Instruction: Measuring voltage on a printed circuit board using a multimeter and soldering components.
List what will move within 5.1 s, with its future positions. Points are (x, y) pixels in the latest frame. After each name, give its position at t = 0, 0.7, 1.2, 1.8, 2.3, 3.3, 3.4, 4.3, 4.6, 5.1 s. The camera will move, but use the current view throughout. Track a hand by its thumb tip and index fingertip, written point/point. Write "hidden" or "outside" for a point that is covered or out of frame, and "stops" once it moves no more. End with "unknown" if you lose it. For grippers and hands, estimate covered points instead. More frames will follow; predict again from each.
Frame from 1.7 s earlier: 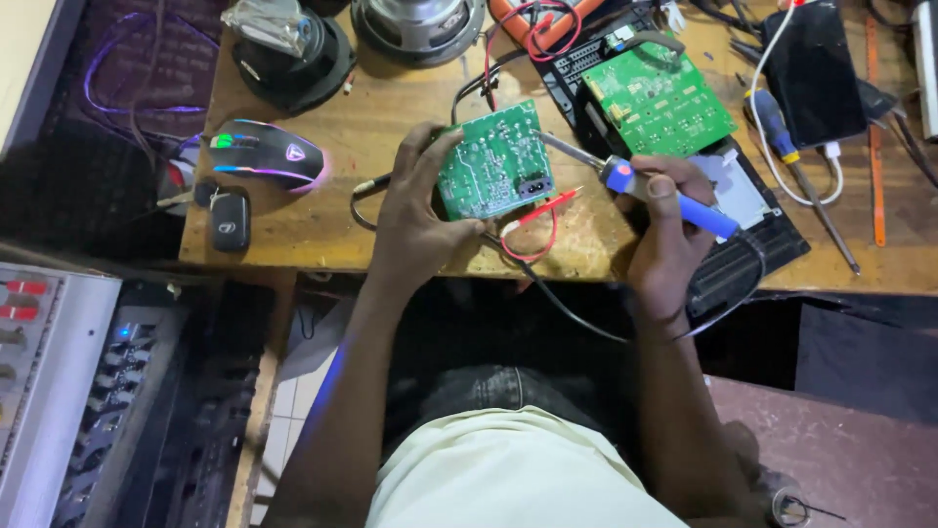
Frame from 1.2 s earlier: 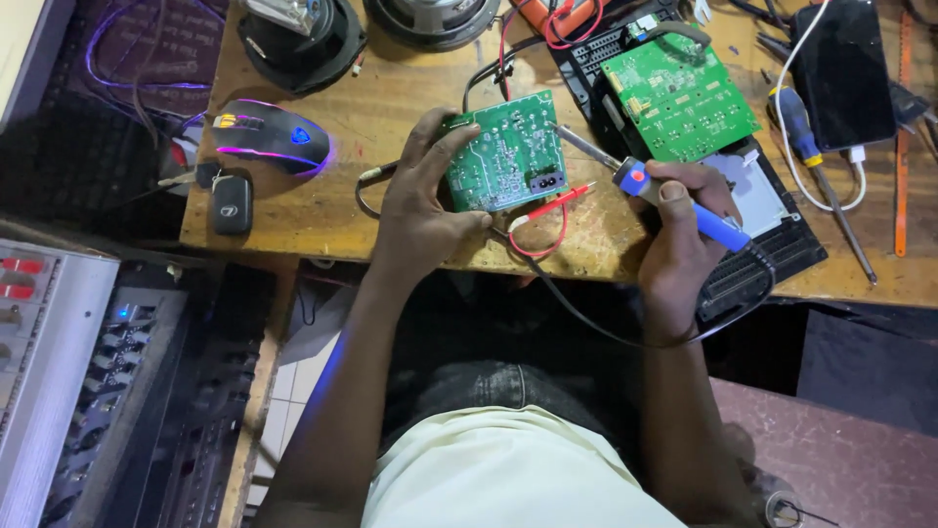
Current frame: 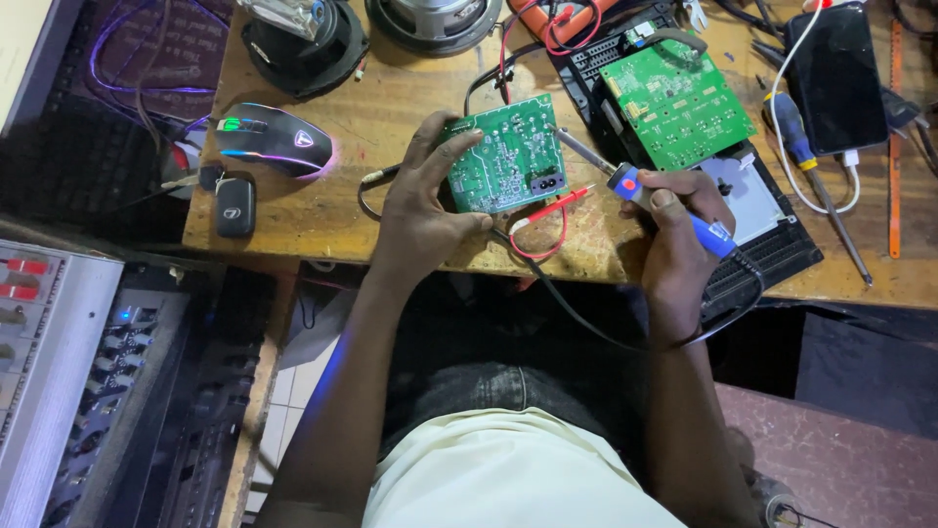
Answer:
right hand: (654, 195)/(643, 177) (653, 191)/(643, 178) (650, 200)/(637, 186) (673, 185)/(652, 180) (672, 186)/(652, 176) (671, 189)/(650, 177) (672, 191)/(652, 176) (657, 192)/(642, 176) (656, 193)/(642, 177) (674, 187)/(654, 174)

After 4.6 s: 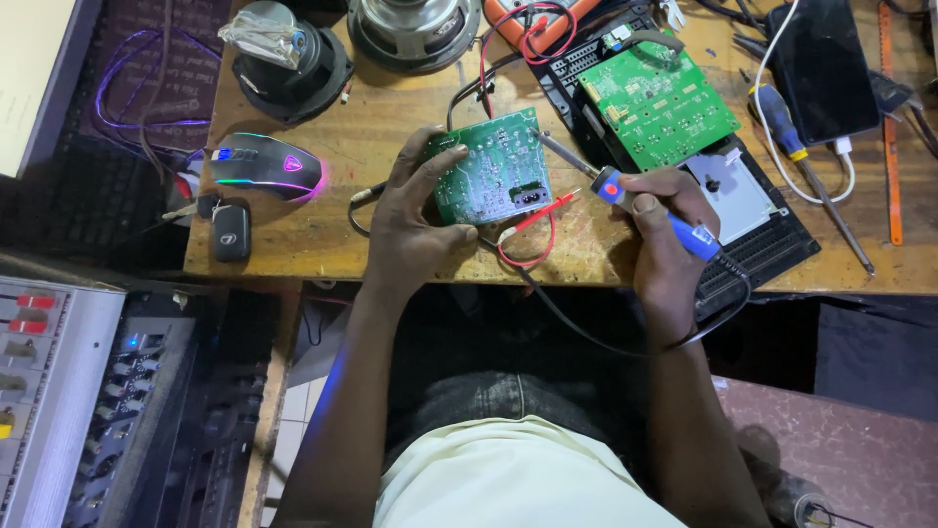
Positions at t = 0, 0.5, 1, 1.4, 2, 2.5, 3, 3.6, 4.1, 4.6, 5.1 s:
blue soldering iron: (633, 202) (638, 201) (653, 200) (646, 202) (648, 221) (647, 213) (623, 223) (636, 218) stops
right hand: (638, 197)/(625, 182) (656, 190)/(637, 178) (660, 200)/(644, 180) (643, 208)/(633, 190) (663, 214)/(646, 204) (664, 206)/(641, 186) (626, 224)/(617, 213) (647, 218)/(629, 206) stops

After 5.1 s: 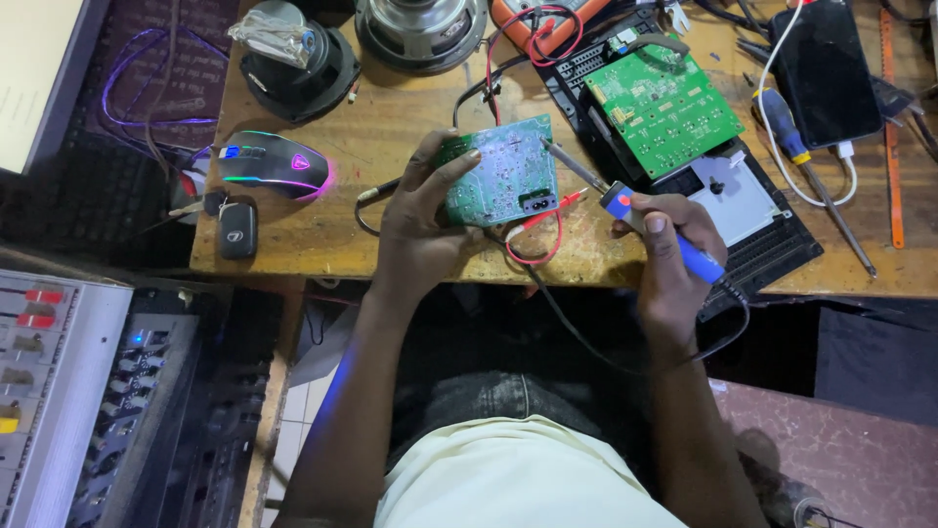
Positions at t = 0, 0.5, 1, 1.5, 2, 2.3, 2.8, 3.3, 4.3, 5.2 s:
blue soldering iron: (640, 217) (618, 229) (624, 212) (634, 199) (461, 193) (388, 63) (386, 71) stops
red multimeter probe: (550, 211) (550, 211) (550, 211) (550, 211) (550, 211) (550, 211) (550, 211) (550, 211) (549, 223) (581, 206)
left hand: (486, 235)/(483, 158) (489, 239)/(483, 162) (487, 238)/(477, 156) (498, 222)/(481, 150) (490, 192)/(487, 181) (403, 75)/(400, 78) (412, 163)/(395, 124) (476, 222)/(453, 132) (493, 225)/(476, 158) (442, 179)/(433, 152)
right hand: (654, 212)/(636, 205) (610, 227)/(607, 217) (631, 216)/(617, 210) (653, 211)/(633, 182) (493, 268)/(490, 184) (607, 202)/(596, 180) (611, 198)/(597, 183) (598, 207)/(582, 199) (605, 213)/(585, 199) (583, 210)/(573, 205)

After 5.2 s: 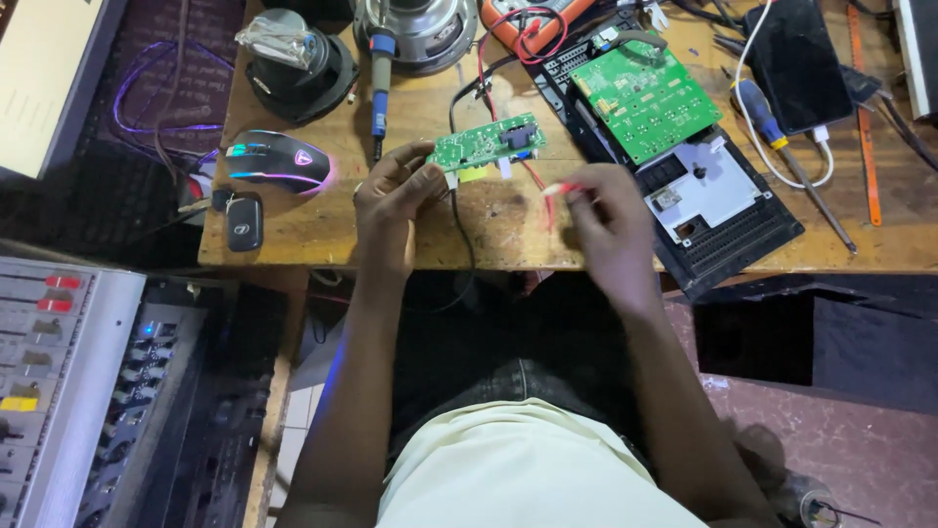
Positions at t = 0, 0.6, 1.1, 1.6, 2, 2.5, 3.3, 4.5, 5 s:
small green circuit board with black socket: (487, 145) (534, 217) (541, 206) stops
red multimeter probe: (569, 188) (621, 182) (618, 180) (631, 173) (627, 177) (586, 189) (562, 192) (569, 190) (569, 189)
black multimeter probe: (386, 166) (386, 166) (399, 153) (448, 157) (492, 218) (483, 203) (468, 203) (477, 189) (476, 187)
left hand: (435, 166)/(426, 143) (506, 262)/(486, 207) (424, 184)/(431, 165) (459, 177)/(462, 132) (492, 224)/(498, 172) (507, 190)/(516, 164) (500, 192)/(493, 185) (508, 186)/(510, 172) (510, 186)/(512, 174)
right hand: (570, 193)/(561, 188) (622, 173)/(620, 164) (625, 174)/(620, 157) (625, 181)/(635, 148) (607, 171)/(618, 165) (580, 184)/(575, 171) (555, 199)/(555, 181) stops

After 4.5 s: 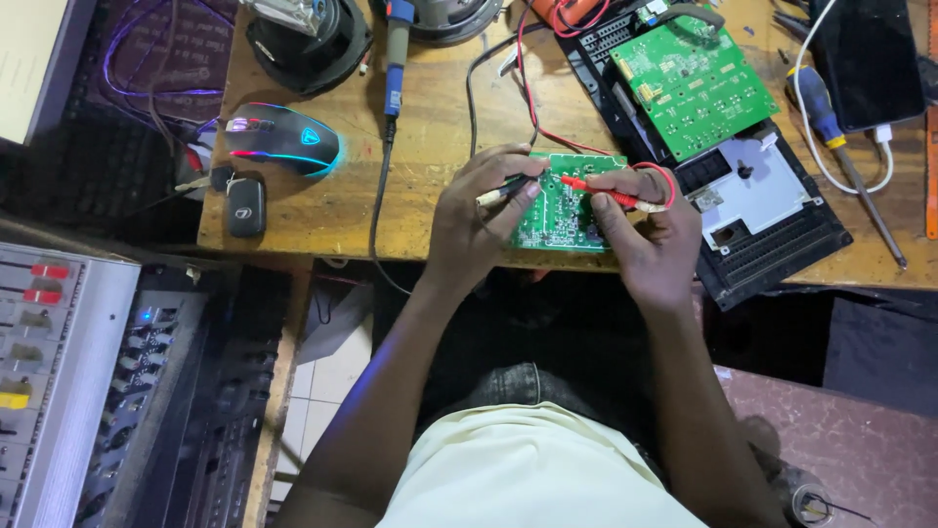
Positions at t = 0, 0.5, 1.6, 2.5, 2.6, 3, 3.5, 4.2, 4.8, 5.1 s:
red multimeter probe: (608, 194) (608, 192) (607, 195) (618, 191) (619, 190) (625, 190) (625, 191) (631, 192) (623, 192) (614, 195)
black multimeter probe: (506, 189) (506, 188) (511, 198) (510, 194) (509, 192) (509, 190) (508, 191) (500, 191) (480, 199) (478, 204)
left hand: (537, 183)/(542, 168) (540, 184)/(544, 171) (544, 198)/(549, 184) (539, 190)/(544, 173) (536, 189)/(541, 175) (539, 189)/(544, 175) (540, 189)/(545, 173) (535, 188)/(537, 174) (516, 183)/(510, 171) (513, 187)/(507, 184)
right hand: (597, 198)/(596, 184) (596, 197)/(597, 180) (594, 198)/(596, 182) (607, 191)/(607, 176) (610, 189)/(609, 176) (612, 191)/(611, 179) (614, 189)/(614, 177) (623, 187)/(620, 181) (607, 193)/(610, 181) (593, 198)/(603, 183)

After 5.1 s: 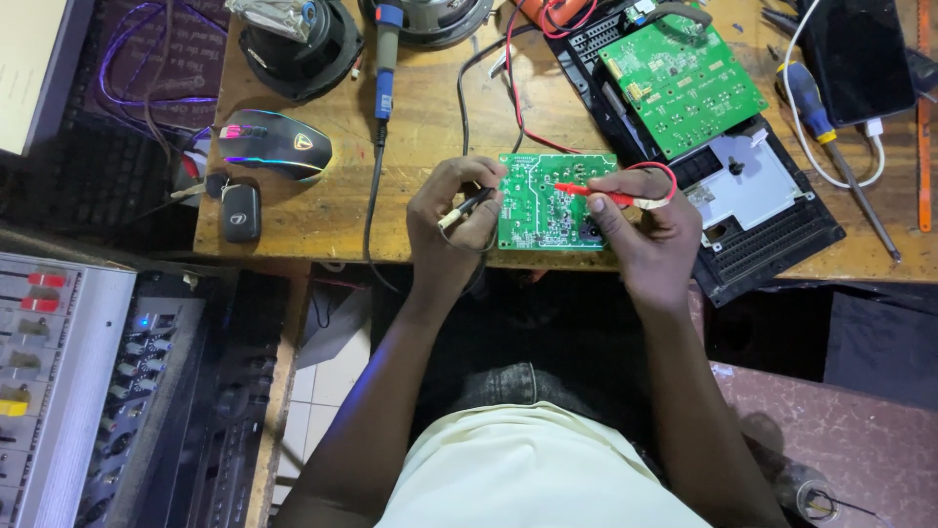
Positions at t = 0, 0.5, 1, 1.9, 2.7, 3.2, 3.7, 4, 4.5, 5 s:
red multimeter probe: (604, 195) (586, 197) (566, 200) (561, 204) stops
right hand: (583, 199)/(592, 183) (577, 205)/(579, 188) (567, 213)/(562, 197) (563, 220)/(559, 205) (561, 220)/(556, 206) (559, 218)/(555, 205) (568, 218)/(562, 204) (563, 221)/(559, 208) stops

